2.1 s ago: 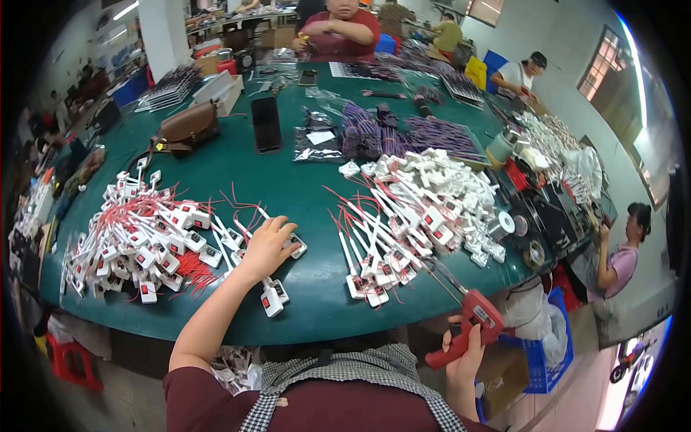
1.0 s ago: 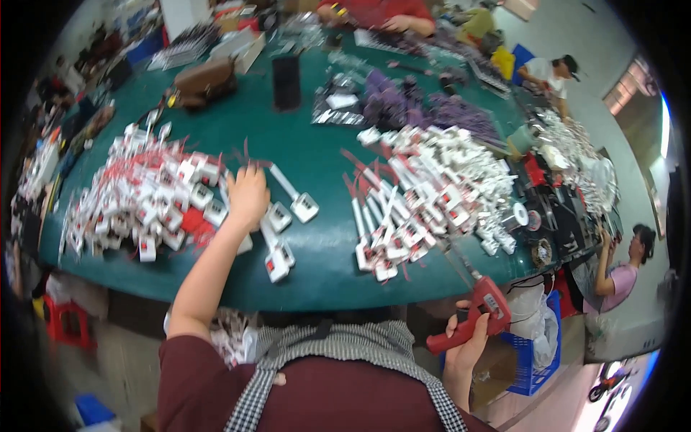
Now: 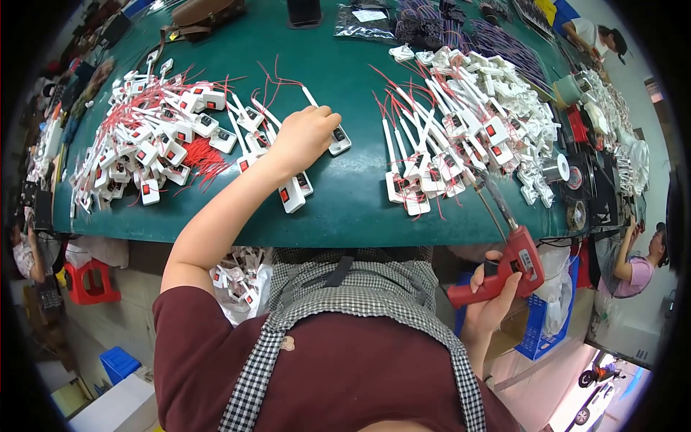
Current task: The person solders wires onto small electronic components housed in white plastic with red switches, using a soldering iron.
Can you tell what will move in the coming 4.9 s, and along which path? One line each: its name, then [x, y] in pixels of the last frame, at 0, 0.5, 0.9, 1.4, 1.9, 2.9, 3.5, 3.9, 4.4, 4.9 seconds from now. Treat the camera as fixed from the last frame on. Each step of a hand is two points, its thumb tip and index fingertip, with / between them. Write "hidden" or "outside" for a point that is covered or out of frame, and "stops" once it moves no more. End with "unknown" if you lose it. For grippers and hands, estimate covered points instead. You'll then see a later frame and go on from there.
red soldering gun: [521, 257] [456, 196] [410, 175] [419, 190] [500, 233] [451, 237] [439, 228] [440, 230] [459, 231] [458, 230]
white switch housing with red wires: [338, 140] [337, 143] [346, 169] [349, 182] [357, 192] [341, 207] [341, 208] [342, 208] [345, 207] [339, 207]
left hand: [327, 134]/[329, 127] [326, 137]/[327, 134] [337, 162]/[339, 156] [349, 218]/[352, 211] [349, 218]/[357, 211] [323, 199]/[323, 195] unknown
right hand: [523, 274]/[512, 246] [481, 213]/[438, 180] [433, 186]/[388, 162] [444, 203]/[397, 177] [511, 257]/[483, 224] [445, 259]/[429, 241] [436, 243]/[421, 244] [438, 245]/[421, 243] [459, 245]/[443, 235] [459, 244]/[443, 232]

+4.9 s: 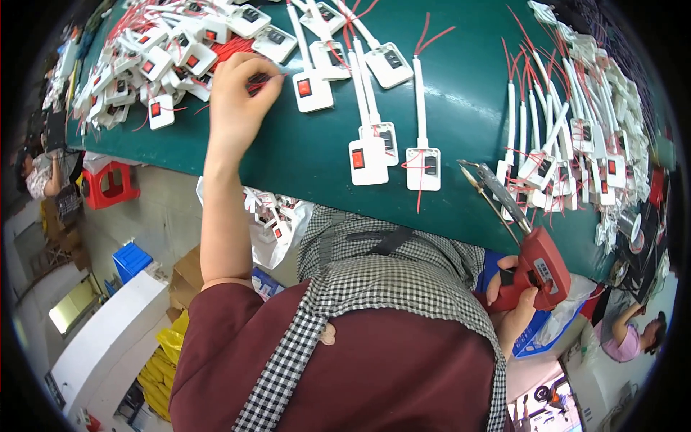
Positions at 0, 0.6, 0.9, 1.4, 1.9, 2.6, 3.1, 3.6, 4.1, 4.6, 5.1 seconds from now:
red soldering gun: [542, 265] [541, 263] [542, 266] [537, 267] [528, 267] [529, 269] [534, 270] [534, 267] [535, 266] [531, 262] [530, 261]
short red wire: hidden hidden [260, 65] hidden hidden hidden [419, 179] [426, 171] [421, 171] [427, 169] [428, 169]
left hand: [276, 78]/[270, 73] [273, 76]/[268, 70] [261, 67]/[262, 64] [409, 169]/[418, 166] [413, 174]/[412, 174] [413, 178]/[412, 176] [414, 183]/[420, 172] [416, 162]/[419, 159] [410, 162]/[414, 159] [418, 169]/[417, 165] [420, 168]/[419, 164]
right hand: [540, 290]/[523, 250] [539, 291]/[525, 250] [539, 292]/[526, 251] [528, 296]/[509, 255] [520, 295]/[501, 257] [522, 297]/[504, 256] [527, 299]/[508, 256] [525, 295]/[507, 254] [526, 295]/[508, 253] [524, 291]/[509, 249] [522, 287]/[504, 253]

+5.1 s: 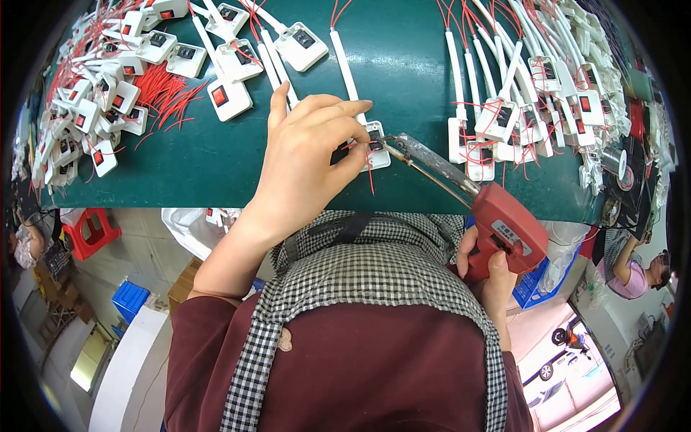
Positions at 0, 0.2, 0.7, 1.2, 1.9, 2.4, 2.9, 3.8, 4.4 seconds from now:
red soldering gun: [507, 222] [507, 223] [521, 224] [561, 238] [552, 236] [559, 215] [555, 229] [550, 236] [534, 212]
white switch housing with red wires: [375, 146] [374, 145] [374, 145] [425, 140] [421, 136] stops
white switch housing with red wires: [301, 46] [301, 46] [301, 46] [301, 46] [311, 47] [82, 94] hidden hidden hidden
white switch housing with red wires: hidden hidden hidden [297, 152] [297, 152] [297, 152] [297, 152] [379, 132] [365, 140]
left hand: [358, 146]/[356, 142] [353, 144]/[356, 142] [352, 144]/[357, 140] [419, 149]/[430, 118] [306, 67]/[315, 11] [142, 116]/[88, 90] [127, 100]/[112, 72] [382, 164]/[360, 116] [353, 123]/[369, 112]
right hand: [501, 255]/[477, 217] [499, 256]/[474, 220] [519, 258]/[491, 212] [557, 263]/[544, 216] [551, 261]/[535, 218] [550, 239]/[525, 201] [550, 248]/[532, 212] [546, 264]/[535, 217] [550, 239]/[509, 181]

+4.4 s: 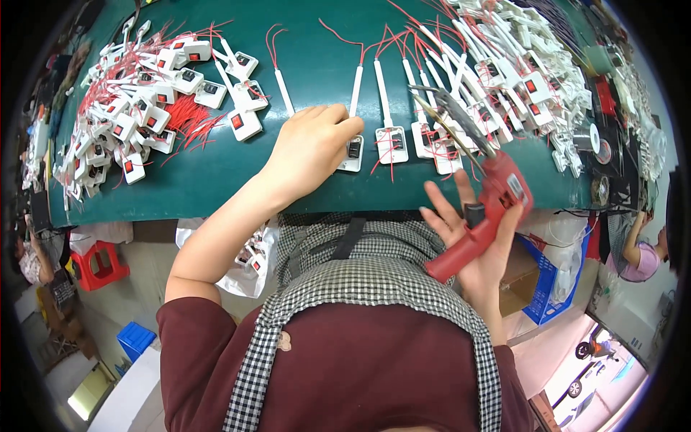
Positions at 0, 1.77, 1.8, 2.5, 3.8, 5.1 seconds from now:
red soldering gun: [504, 187] [460, 142] [461, 141] [508, 204] [477, 197] [497, 198]
white switch housing with red wires: [351, 153] [364, 140] [365, 140] [356, 155] stops
left hand: [341, 142]/[351, 131] [362, 176]/[363, 172] [364, 182]/[366, 178] [351, 155]/[354, 151] [333, 158]/[334, 153] [213, 132]/[210, 128]
right hand: [525, 206]/[477, 168] [481, 163]/[434, 128] [482, 162]/[436, 127] [507, 240]/[476, 192] [472, 223]/[448, 212] [498, 222]/[476, 198]

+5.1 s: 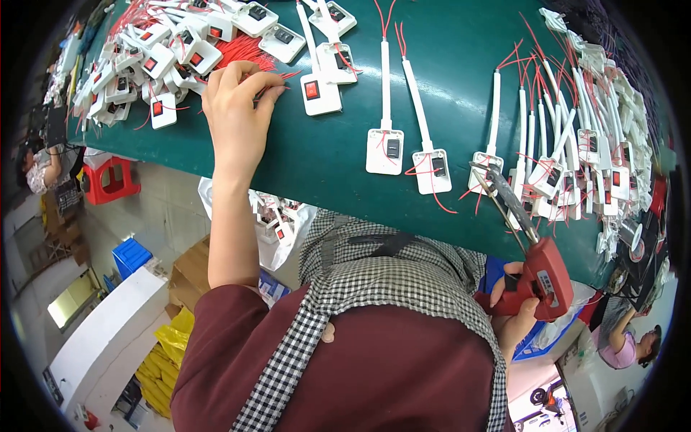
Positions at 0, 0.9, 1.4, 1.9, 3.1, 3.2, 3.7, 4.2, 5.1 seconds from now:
red soldering gun: [545, 274] [534, 281] [529, 275] [526, 273] [578, 301] [581, 311] [570, 303] [546, 246] [546, 281]
white switch housing with red wires: [432, 172] [432, 170] [431, 170] [431, 169] [513, 181] [515, 167] stops
white switch housing with red wires: [384, 151] [384, 151] [384, 151] [384, 151] [384, 151] [384, 151] [387, 151] [448, 179] [452, 174]
short red wire: [287, 76] [426, 177] [427, 178] [428, 177] hidden hidden hidden hidden hidden
left hand: [274, 88]/[271, 82] [422, 173]/[425, 172] [423, 172]/[424, 175] [423, 172]/[422, 175] [484, 188]/[516, 158] [490, 183]/[524, 152] [377, 138]/[382, 130] [442, 168]/[445, 163] [439, 167]/[443, 160]
right hand: [539, 302]/[526, 259] [521, 313]/[504, 263] [516, 306]/[495, 268] [515, 301]/[493, 279] [569, 323]/[569, 278] [571, 332]/[573, 286] [560, 330]/[555, 277] [561, 276]/[522, 209] [532, 314]/[525, 256]

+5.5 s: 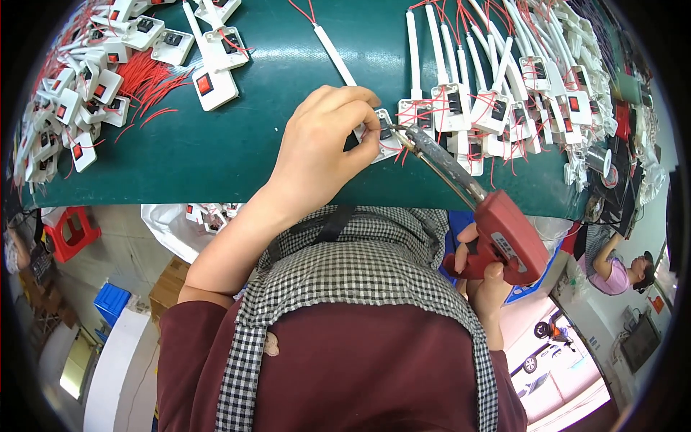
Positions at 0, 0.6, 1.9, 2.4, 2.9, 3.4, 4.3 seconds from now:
red soldering gun: [509, 232] [504, 233] [518, 236] [508, 243] [501, 239] [516, 243] [498, 161]
short red wire: hidden hidden [166, 78] [379, 142] [378, 143] [378, 146] hidden
left hand: [369, 133]/[366, 128] [375, 135]/[370, 129] [163, 79]/[162, 67] [370, 141]/[370, 137] [367, 142]/[369, 139] [367, 143]/[368, 140] [387, 157]/[389, 148]
right hand: [501, 271]/[482, 211] [493, 267]/[475, 217] [514, 270]/[494, 213] [499, 280]/[481, 219] [486, 274]/[467, 230] [504, 280]/[487, 218] [532, 192]/[471, 123]

